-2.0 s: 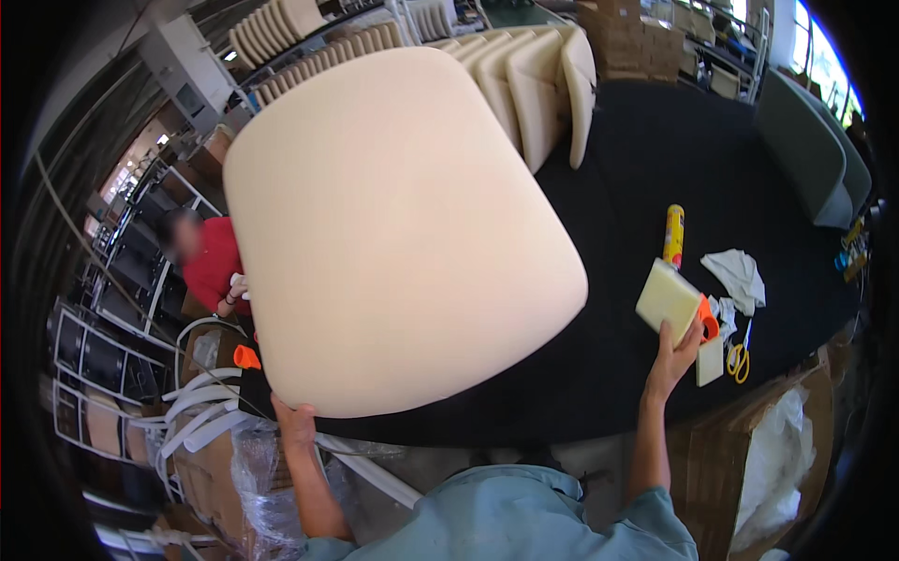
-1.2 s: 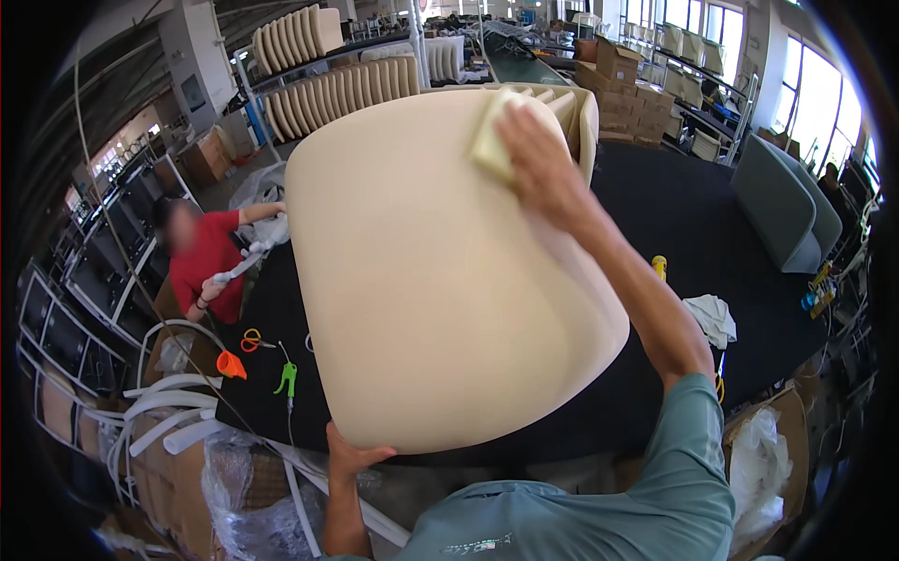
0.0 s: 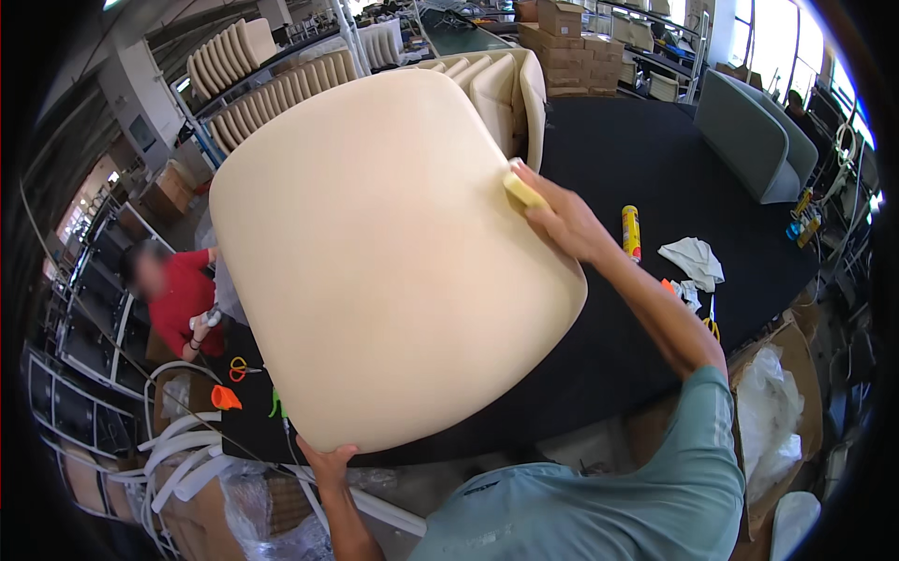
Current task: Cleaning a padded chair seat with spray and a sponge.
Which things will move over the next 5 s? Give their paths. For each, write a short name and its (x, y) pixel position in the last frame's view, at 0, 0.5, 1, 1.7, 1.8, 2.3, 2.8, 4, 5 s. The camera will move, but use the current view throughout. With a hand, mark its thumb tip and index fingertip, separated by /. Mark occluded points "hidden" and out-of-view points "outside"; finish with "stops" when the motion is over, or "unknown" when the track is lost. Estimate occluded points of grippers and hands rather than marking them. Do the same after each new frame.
pale yellow sponge: (524, 188) (392, 262) (340, 397) (429, 363) (448, 187) (494, 244) (553, 240) (400, 259) (424, 152)
left hand: (350, 444)/(318, 408) (382, 455)/(354, 422) (386, 443)/(363, 417) (362, 441)/(337, 409) (364, 442)/(337, 410) (347, 431)/(321, 392) (337, 410)/(310, 375) (403, 443)/(384, 423) (412, 459)/(386, 434)
right hand: (529, 211)/(518, 163) (410, 299)/(378, 235) (386, 407)/(318, 403) (467, 345)/(409, 323) (460, 212)/(429, 173) (510, 272)/(486, 231) (555, 271)/(560, 224) (435, 289)/(378, 251) (441, 195)/(418, 144)

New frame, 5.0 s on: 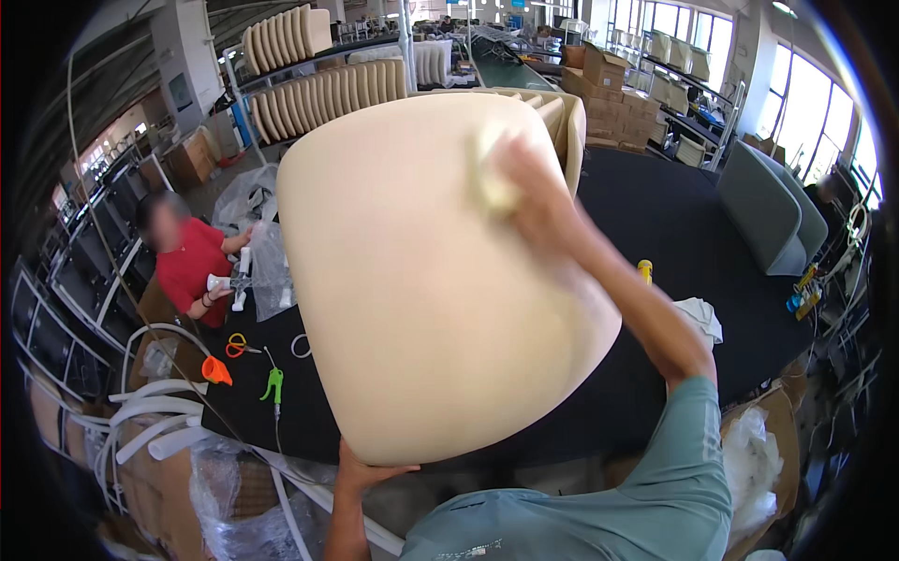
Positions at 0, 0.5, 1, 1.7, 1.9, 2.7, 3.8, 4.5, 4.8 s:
beige padded chair seat: (440, 278) (437, 269) (440, 268) (425, 264) (434, 266) (437, 271) (432, 273) (426, 261) (425, 263)
pale yellow sponge: (497, 168) (403, 293) (546, 119) (575, 249) (446, 404) (445, 291) (409, 228) (597, 298) (540, 340)
left hand: (422, 460)/(401, 431) (418, 459)/(391, 423) (410, 450)/(383, 418) (392, 440)/(359, 396) (404, 441)/(377, 403) (421, 437)/(402, 411) (413, 455)/(387, 425) (389, 421)/(355, 379) (387, 420)/(363, 385)
right hand: (503, 211)/(495, 160) (436, 324)/(389, 297) (550, 130)/(544, 120) (572, 275)/(577, 234) (467, 447)/(428, 414) (460, 327)/(435, 287) (435, 266)/(396, 231) (582, 324)/(601, 294) (515, 365)/(541, 328)

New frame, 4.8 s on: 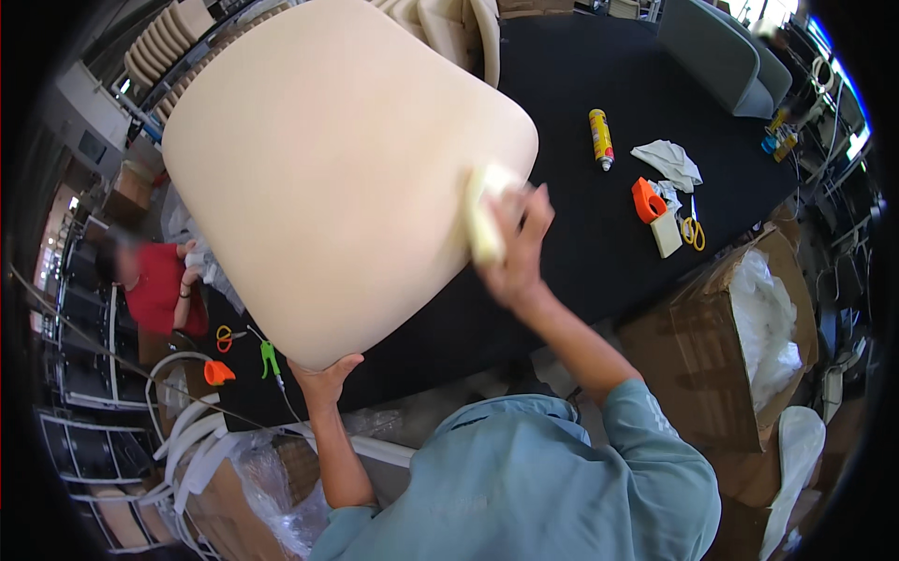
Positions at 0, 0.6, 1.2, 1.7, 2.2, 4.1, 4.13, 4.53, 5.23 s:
beige padded chair seat: (341, 175) (348, 187) (339, 190) (365, 176) (345, 166) (329, 163) (333, 162) (318, 183) (313, 183)
pale yellow sponge: (487, 213) (461, 282) (444, 195) outside (245, 274) (324, 372) (335, 371) (227, 140) (480, 182)
left hand: (360, 351)/(326, 324) (383, 342)/(359, 323) (395, 354)/(373, 335) (426, 372)/(402, 348) (428, 370)/(390, 332) (382, 345)/(355, 327) (390, 345)/(358, 322) (395, 344)/(369, 313) (367, 326)/(344, 291)
right hand: (471, 248)/(483, 200) (457, 308)/(451, 273) (469, 227)/(429, 174) outside (279, 280)/(247, 289) (381, 375)/(325, 399) (378, 357)/(323, 383) (262, 147)/(211, 144) (493, 203)/(466, 181)

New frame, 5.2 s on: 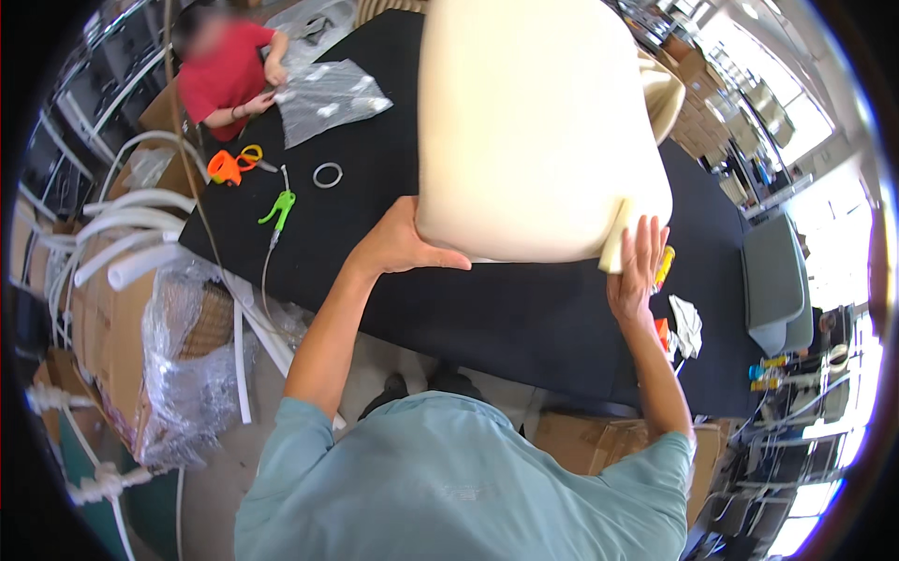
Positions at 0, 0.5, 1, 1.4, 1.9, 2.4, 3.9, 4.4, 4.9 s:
beige padded chair seat: (534, 126) (534, 127) (539, 134) (522, 146) (528, 144) (553, 144) (522, 130) (529, 120) (539, 134)
pale yellow sponge: (617, 236) (641, 212) (460, 207) outside (646, 123) (658, 249) (558, 238) (420, 244) (424, 16)
left hand: (467, 263)/(465, 219) (449, 270)/(438, 232) (456, 298)/(451, 253) (450, 325)/(443, 287) (440, 310)/(423, 259) (450, 286)/(436, 229) (438, 261)/(436, 222) (461, 270)/(452, 213) (480, 299)/(468, 271)
right hand: (606, 255)/(615, 227) (633, 229)/(647, 203) (470, 257)/(435, 209) (565, 3)/outside (660, 126)/(651, 117) (648, 257)/(653, 241) (536, 252)/(582, 232) (434, 288)/(405, 248) (417, 30)/(415, 3)

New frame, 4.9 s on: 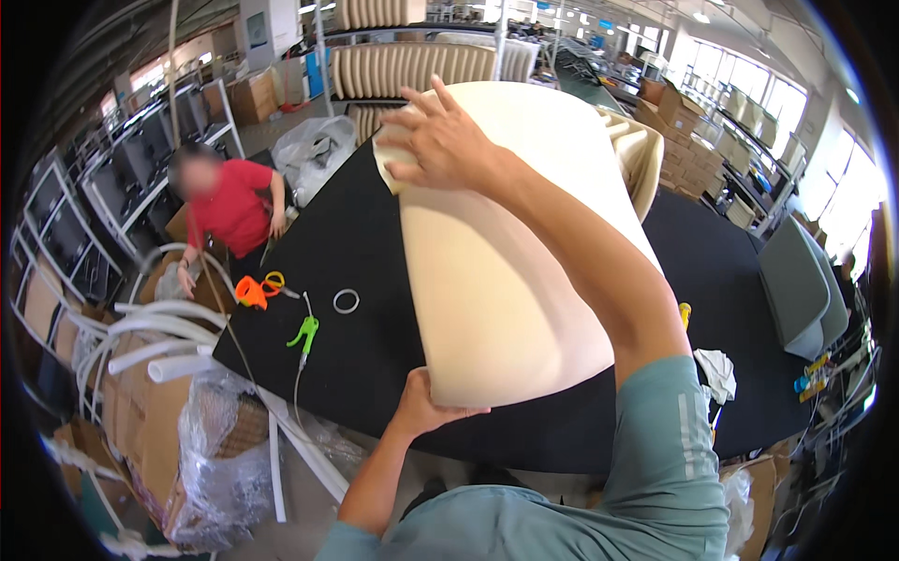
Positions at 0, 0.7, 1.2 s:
pale yellow sponge: (398, 154) (595, 143) (513, 230)
left hand: (487, 407)/(473, 384) (467, 421)/(452, 378) (467, 395)/(455, 356)
right hand: (393, 171)/(388, 141) (600, 136)/(600, 145) (525, 264)/(514, 221)

